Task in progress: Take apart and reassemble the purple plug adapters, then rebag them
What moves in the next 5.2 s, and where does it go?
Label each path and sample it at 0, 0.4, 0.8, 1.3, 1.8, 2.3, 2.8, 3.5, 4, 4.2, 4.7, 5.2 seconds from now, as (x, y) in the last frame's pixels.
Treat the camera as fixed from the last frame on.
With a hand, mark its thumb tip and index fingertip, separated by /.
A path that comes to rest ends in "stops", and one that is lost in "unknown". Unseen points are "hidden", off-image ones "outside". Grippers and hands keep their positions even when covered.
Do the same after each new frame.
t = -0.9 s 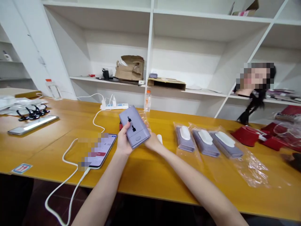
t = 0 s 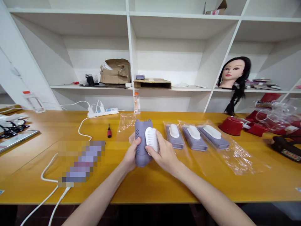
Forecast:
purple adapter body: (143, 143) (144, 145) (145, 146) (137, 140) (136, 140) (144, 163) (144, 163) (143, 165) (137, 155) (116, 134) (128, 139) (140, 158)
white oval brush attachment: (151, 140) (152, 142) (150, 139) (140, 132) (136, 133) (144, 167) (144, 167) (142, 170) (135, 155) (108, 129) (126, 133) (142, 152)
small white insert: (147, 140) (147, 140) (147, 140) (147, 140) (149, 137) (165, 140) (161, 142) (158, 148) (149, 133) (143, 128) (130, 118) (152, 135)
translucent cap: (132, 138) (132, 138) (132, 138) (132, 138) (132, 138) (132, 138) (132, 138) (132, 138) (132, 138) (132, 138) (141, 135) (154, 131)
left hand: (142, 137)/(146, 133) (140, 139)/(145, 131) (140, 137)/(145, 133) (129, 132)/(138, 130) (128, 130)/(138, 129) (141, 156)/(150, 150) (141, 155)/(151, 148) (139, 158)/(151, 150) (130, 142)/(138, 140) (109, 127)/(120, 120) (123, 129)/(135, 128) (140, 143)/(145, 146)
right hand: (148, 145)/(153, 130) (150, 144)/(153, 132) (149, 137)/(150, 133) (150, 126)/(148, 127) (150, 138)/(150, 135) (165, 141)/(160, 130) (161, 143)/(156, 132) (159, 152)/(151, 138) (156, 128)/(146, 130) (141, 132)/(142, 131) (140, 132)/(138, 127) (162, 141)/(152, 126)

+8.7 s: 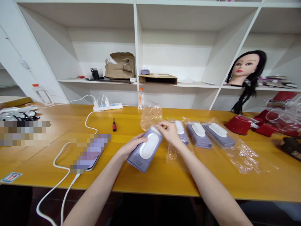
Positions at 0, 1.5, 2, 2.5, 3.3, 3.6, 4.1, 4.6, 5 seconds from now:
purple adapter body: (145, 150) (144, 152) (146, 156) (147, 159) (141, 148) (140, 149) (143, 139) (148, 142) (144, 141)
white oval brush attachment: (149, 146) (148, 150) (150, 155) (151, 158) (147, 146) (146, 145) (142, 136) (149, 139) (144, 137)
translucent cap: (156, 131) (159, 134) (162, 140) (165, 143) (153, 129) (150, 125) (147, 118) (153, 124) (149, 122)
clear plastic bag: (151, 116) (160, 117) (164, 114) (159, 119) (165, 116) (164, 110) (151, 103) (157, 102) (153, 105)
left hand: (149, 139)/(151, 138) (146, 142)/(148, 137) (150, 147)/(147, 133) (152, 149)/(145, 135) (147, 139)/(140, 129) (146, 138)/(147, 135) (139, 129)/(143, 130) (146, 132)/(148, 132) (141, 134)/(146, 131)
right hand: (158, 126)/(157, 129) (159, 125)/(159, 128) (160, 124)/(159, 126) (160, 124)/(160, 127) (159, 130)/(156, 131) (157, 130)/(155, 130) (168, 117)/(167, 115) (155, 127)/(156, 124) (157, 121)/(154, 125)

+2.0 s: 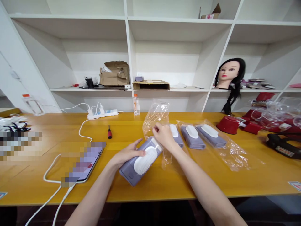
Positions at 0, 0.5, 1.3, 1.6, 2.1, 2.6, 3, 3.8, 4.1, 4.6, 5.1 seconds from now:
purple adapter body: (142, 161) (142, 164) (136, 153) (135, 155) (138, 145) (143, 147) (139, 146) (146, 139) (148, 139) (145, 132) (138, 130)
white oval brush attachment: (145, 160) (147, 163) (142, 151) (141, 150) (137, 141) (144, 144) (139, 142) (146, 130) (148, 130) (143, 126) (139, 122)
translucent cap: (157, 144) (159, 147) (147, 134) (145, 130) (141, 124) (147, 128) (144, 127) hidden hidden hidden hidden
clear plastic bag: (156, 119) (152, 124) (157, 121) (156, 115) (144, 109) (149, 108) (146, 111) (149, 119) (150, 120) (145, 128) (137, 137)
left hand: (145, 152)/(142, 138) (147, 154)/(140, 140) (142, 144)/(135, 134) (141, 143)/(142, 140) (133, 135)/(138, 135) (140, 137)/(143, 137) (136, 139)/(141, 136) (139, 146)/(137, 132) (144, 155)/(133, 128) (146, 147)/(136, 129) (136, 138)/(133, 126)
right hand: (154, 129)/(153, 131) (155, 128)/(154, 131) (153, 135)/(151, 135) (151, 134)/(149, 134) (161, 121)/(160, 119) (149, 131)/(150, 128) (151, 126)/(148, 130) (148, 131)/(146, 131) (150, 131)/(150, 129) (145, 135)/(146, 130) (155, 125)/(148, 132)

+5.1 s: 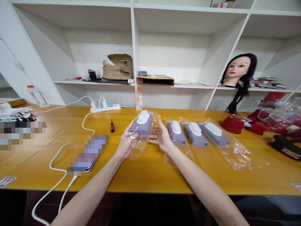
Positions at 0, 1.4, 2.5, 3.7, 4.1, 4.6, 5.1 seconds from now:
purple adapter body: (142, 125) (143, 135) (152, 138) (142, 133) (147, 134) (151, 137) (160, 130)
white oval brush attachment: (143, 117) (141, 128) (153, 132) (142, 127) (148, 129) (152, 130) (163, 125)
clear plastic bag: (140, 132) (144, 156) (143, 156) (142, 148) (142, 152) (143, 153) (154, 135)
bagged purple adapter: (176, 132) (176, 132) (176, 132) (180, 129) stops
left hand: (139, 133)/(136, 121) (137, 129)/(145, 132) (149, 144)/(153, 144) (142, 138)/(144, 138) (145, 140)/(148, 141) (146, 136)/(154, 143) (151, 152)/(152, 152)
right hand: (158, 121)/(151, 128) (149, 133)/(149, 132) (159, 121)/(159, 122) (162, 131)/(162, 131) (163, 128)/(165, 128) (158, 124)/(156, 125) (169, 121)/(168, 121)

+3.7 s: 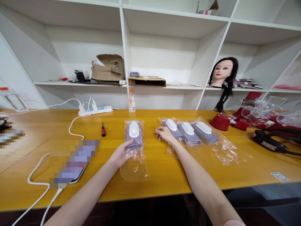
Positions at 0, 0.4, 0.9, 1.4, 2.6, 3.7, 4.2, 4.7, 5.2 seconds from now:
purple adapter body: (135, 135) (140, 136) (144, 138) (153, 131) (145, 136) (122, 125) (118, 123) (139, 128) (142, 134)
white oval brush attachment: (134, 129) (140, 131) (145, 131) (156, 126) (146, 130) (120, 119) (115, 118) (139, 123) (143, 131)
clear plastic bag: (135, 151) (135, 155) (137, 156) (147, 137) (144, 137) (140, 135) (135, 128) (127, 124) (127, 124)
left hand: (135, 140)/(137, 140) (138, 142)/(141, 143) (139, 138)/(147, 145) (144, 154)/(145, 155) (139, 142)/(140, 141) (119, 132)/(120, 133) (117, 132)/(117, 132) (135, 138)/(136, 134) (143, 149)/(143, 141)
right hand: (155, 132)/(155, 132) (157, 128)/(158, 129) (151, 125)/(149, 126) (162, 122)/(161, 122) (160, 121)/(158, 123) (145, 125)/(150, 120) (137, 131)/(133, 126) (148, 121)/(143, 124) (150, 123)/(147, 126)

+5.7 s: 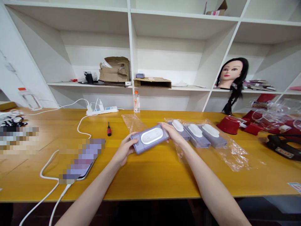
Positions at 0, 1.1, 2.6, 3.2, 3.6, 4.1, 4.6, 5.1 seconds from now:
purple adapter body: (150, 138) (145, 153) (146, 153) (143, 166) (142, 165) (142, 171) (141, 170) (142, 173)
white oval brush attachment: (152, 135) (148, 148) (148, 151) (144, 159) (144, 159) (143, 164) (142, 165) (144, 167)
small white insert: hidden hidden (152, 130) (156, 141) (157, 143) (154, 146) (154, 145) (157, 149)
translucent cap: (165, 130) (155, 133) (142, 133) stops
left hand: (138, 139)/(139, 134) (143, 139)/(147, 146) (145, 142)/(145, 148) (147, 143)/(148, 150) stops
right hand: (161, 125)/(157, 127) (154, 127)/(152, 130) (155, 130)/(151, 131) (150, 137)/(151, 140) (149, 137)/(150, 141) (148, 141)/(149, 146) (148, 137)/(150, 146) (148, 139)/(152, 145)

